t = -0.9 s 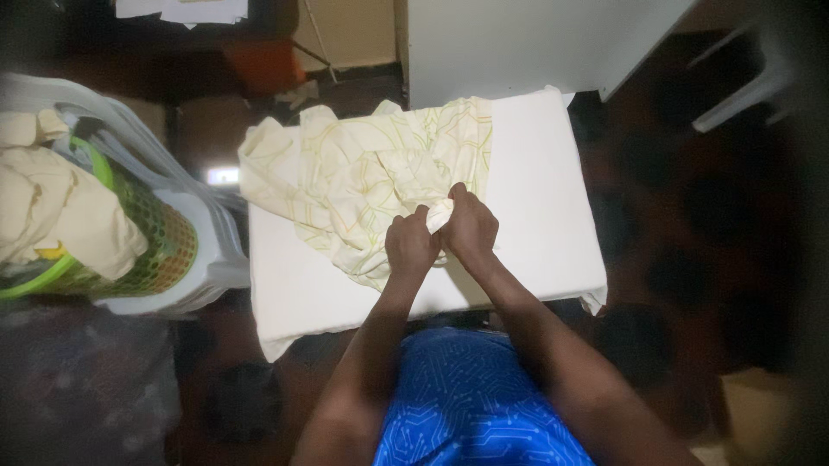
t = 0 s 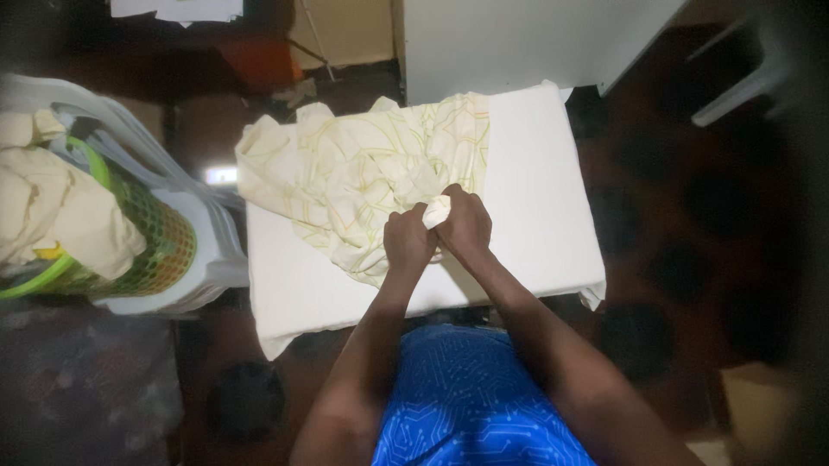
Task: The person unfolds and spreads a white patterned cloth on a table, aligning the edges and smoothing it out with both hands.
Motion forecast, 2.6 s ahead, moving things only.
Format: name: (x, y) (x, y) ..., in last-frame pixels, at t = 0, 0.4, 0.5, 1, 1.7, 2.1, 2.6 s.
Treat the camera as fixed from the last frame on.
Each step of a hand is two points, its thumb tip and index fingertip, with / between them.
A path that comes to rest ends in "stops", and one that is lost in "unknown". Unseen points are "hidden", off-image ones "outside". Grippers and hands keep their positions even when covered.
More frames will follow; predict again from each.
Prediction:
right hand: (431, 212)/(447, 201) (437, 227)/(441, 198) (435, 229)/(439, 196) (436, 232)/(445, 199) (434, 223)/(437, 198) stops

